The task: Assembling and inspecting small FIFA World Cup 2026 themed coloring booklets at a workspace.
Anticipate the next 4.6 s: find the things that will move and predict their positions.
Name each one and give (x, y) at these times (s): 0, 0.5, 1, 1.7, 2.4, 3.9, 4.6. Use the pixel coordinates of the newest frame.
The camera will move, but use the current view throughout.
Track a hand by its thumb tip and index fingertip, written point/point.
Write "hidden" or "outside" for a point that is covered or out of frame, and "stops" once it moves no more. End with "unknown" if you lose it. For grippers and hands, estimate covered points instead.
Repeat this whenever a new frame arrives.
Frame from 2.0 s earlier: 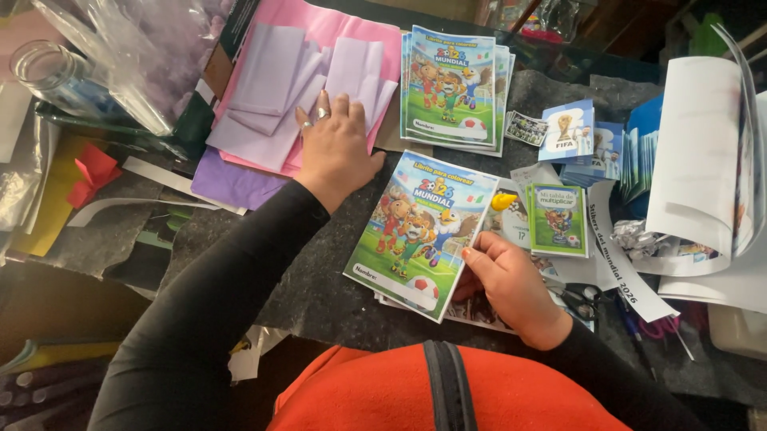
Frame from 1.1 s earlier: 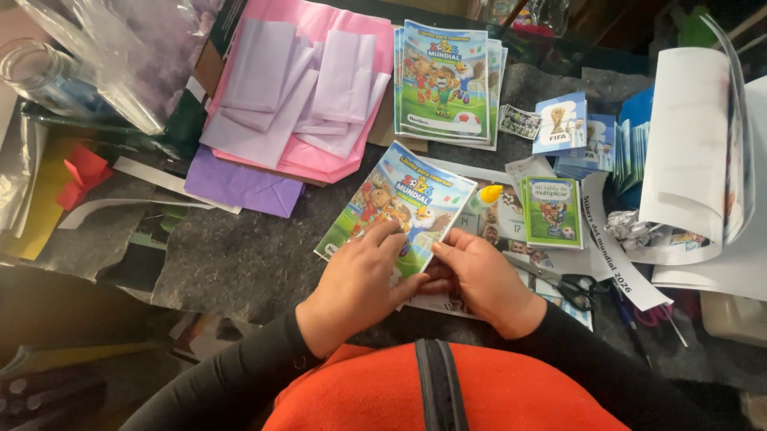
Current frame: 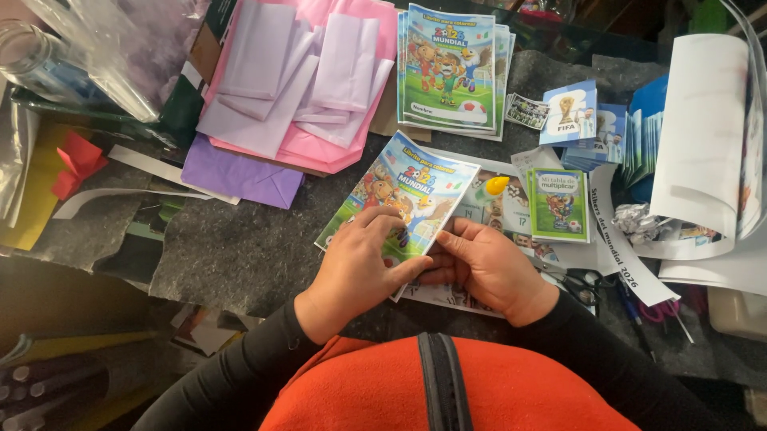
World Cup coloring booklet: (398, 213) (398, 214) (398, 215) (404, 219) (377, 195) (351, 186) (352, 189)
left hand: (424, 262)/(399, 225) (424, 260)/(400, 228) (422, 255)/(400, 230) (382, 211)/(375, 211) (324, 162)/(311, 166) (376, 250)/(360, 197) (377, 259)/(361, 206)
right hand: (445, 229)/(423, 229) (444, 229)/(422, 227) (444, 230)/(422, 233) (444, 235)/(427, 240) (423, 262)/(432, 225) (420, 265)/(433, 236) (474, 234)/(481, 233)

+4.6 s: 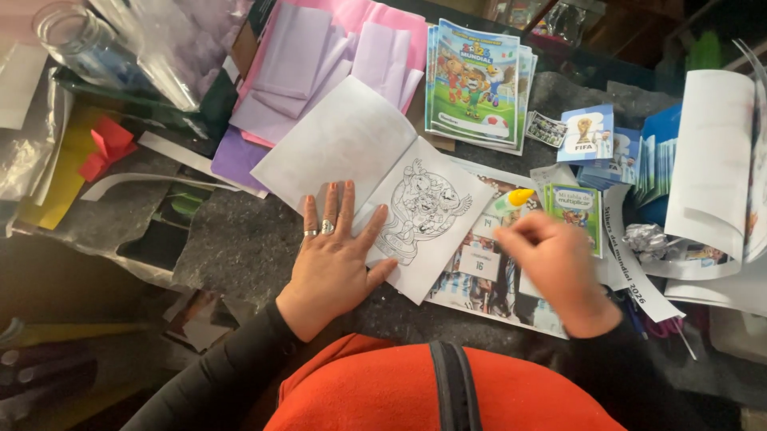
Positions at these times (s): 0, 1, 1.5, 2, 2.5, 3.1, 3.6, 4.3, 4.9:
small glue bottle with yellow cap: (511, 204) (439, 138) (420, 135) (428, 131) (431, 130) (421, 123) (410, 129) (392, 148) (385, 154)
left hand: (394, 261)/(381, 209) (392, 265)/(377, 208) (391, 265)/(377, 209) (387, 267)/(399, 226) (400, 274)/(396, 229) (402, 277)/(405, 211) (401, 276)/(404, 212) (406, 277)/(402, 209) (414, 281)/(399, 209)
right hand: (490, 243)/(494, 242) (436, 150)/(432, 133) (417, 126)/(416, 132) (427, 123)/(428, 125) (420, 127)/(424, 130) (403, 119)/(422, 125) (393, 126)/(421, 133) (373, 148)/(398, 153) (366, 150)/(394, 155)

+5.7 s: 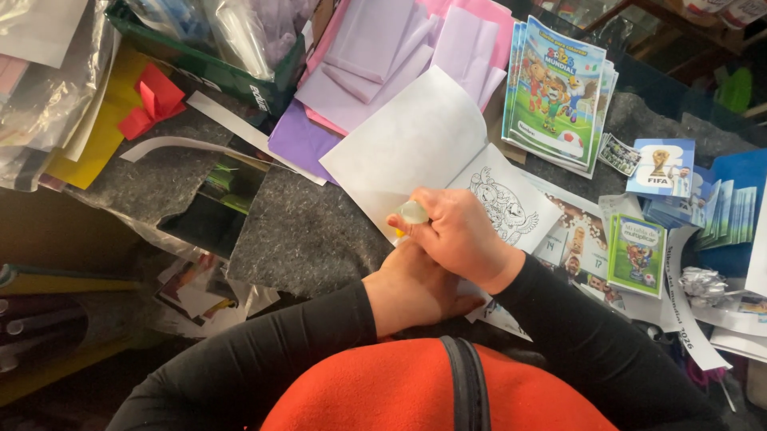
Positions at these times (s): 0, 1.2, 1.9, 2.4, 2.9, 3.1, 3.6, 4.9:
small glue bottle with yellow cap: (410, 217) (489, 140) (539, 125) (591, 177) (621, 175) (600, 179) (616, 197) (595, 215)
left hand: (471, 308)/(462, 273) (480, 307)/(477, 226) (480, 307)/(477, 225) (482, 307)/(478, 226) (501, 323)/(480, 225) (508, 307)/(479, 242) (509, 302)/(478, 241) (533, 293)/(485, 236)
right hand: (391, 222)/(411, 220) (472, 137)/(502, 145) (521, 119)/(532, 128) (587, 180)/(592, 163) (606, 180)/(616, 164) (590, 186)/(604, 170) (605, 203)/(598, 186) (578, 226)/(551, 213)

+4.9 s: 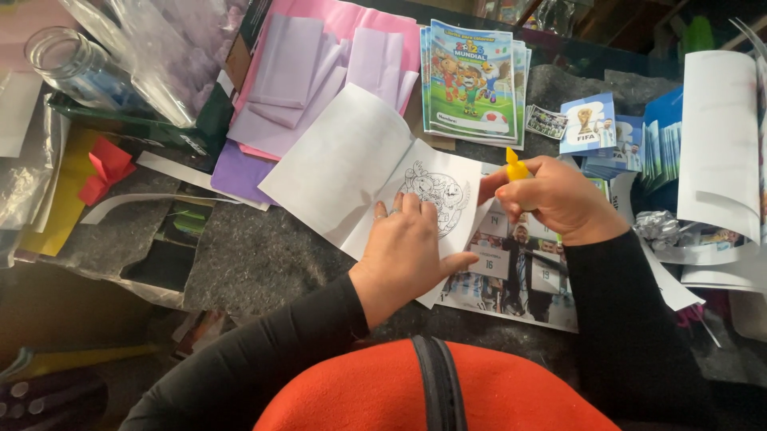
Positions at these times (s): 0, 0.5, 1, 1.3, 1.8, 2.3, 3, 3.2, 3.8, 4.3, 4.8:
small glue bottle with yellow cap: (519, 177) (486, 196) (474, 220) (473, 220) (475, 219) (475, 216) (473, 215) (466, 195) (430, 162) (383, 178) (381, 174)
left hand: (474, 262)/(422, 221) (434, 226)/(422, 227) (353, 152)/(329, 159) (319, 147)/(297, 132) (415, 266)/(397, 212) (409, 279)/(416, 236) (410, 280)/(433, 246) (409, 286)/(434, 247) (411, 289)/(434, 250) stops
right hand: (503, 191)/(484, 186) (473, 214)/(456, 211) (476, 241)/(434, 208) (471, 242)/(442, 220) (473, 239)/(461, 236) (474, 236)/(458, 235) (466, 233)/(437, 214) (452, 217)/(445, 204) (416, 179)/(419, 157) (366, 189)/(392, 182) (361, 185)/(398, 176)

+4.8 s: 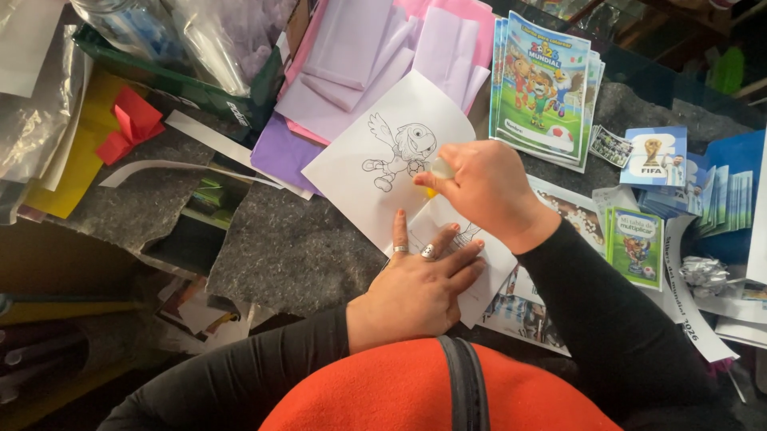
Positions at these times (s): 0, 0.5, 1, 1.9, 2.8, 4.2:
small glue bottle with yellow cap: (439, 172) (471, 136) (480, 128) (427, 196) (416, 204) (475, 136)
right hand: (415, 181)/(456, 178) (449, 139)/(485, 144) (460, 129)/(502, 134) (404, 197)/(448, 196) (392, 209)/(423, 203) (451, 140)/(496, 141)

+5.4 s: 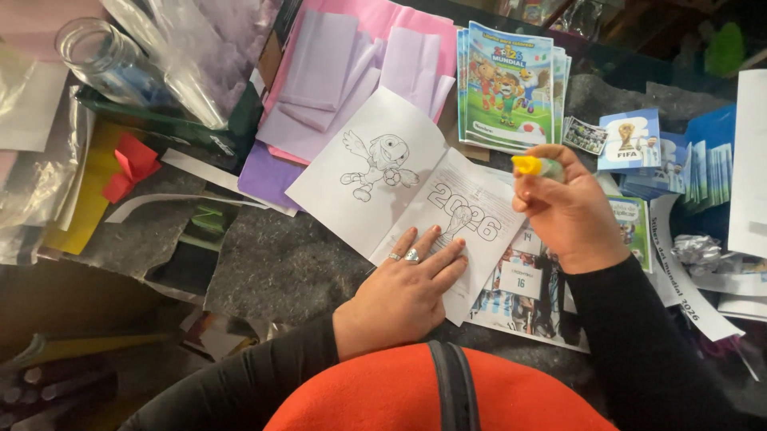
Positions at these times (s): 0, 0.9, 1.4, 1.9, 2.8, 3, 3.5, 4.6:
small glue bottle with yellow cap: (539, 168) (522, 177) (524, 175) (541, 166) (551, 157) (543, 162) (531, 166) (530, 168)
left hand: (433, 296)/(459, 261) (472, 302)/(464, 249) (493, 300)/(453, 249) (492, 289)/(457, 231) (524, 248)/(458, 210) (511, 221)/(452, 209) (485, 194)/(448, 209) (474, 216)/(455, 213)
right hand: (535, 174)/(538, 153) (498, 187)/(524, 189) (501, 186)/(523, 184) (520, 173)/(524, 178) (555, 162)/(532, 174) (546, 168)/(517, 171) (534, 171)/(505, 178) (536, 170)/(513, 181)

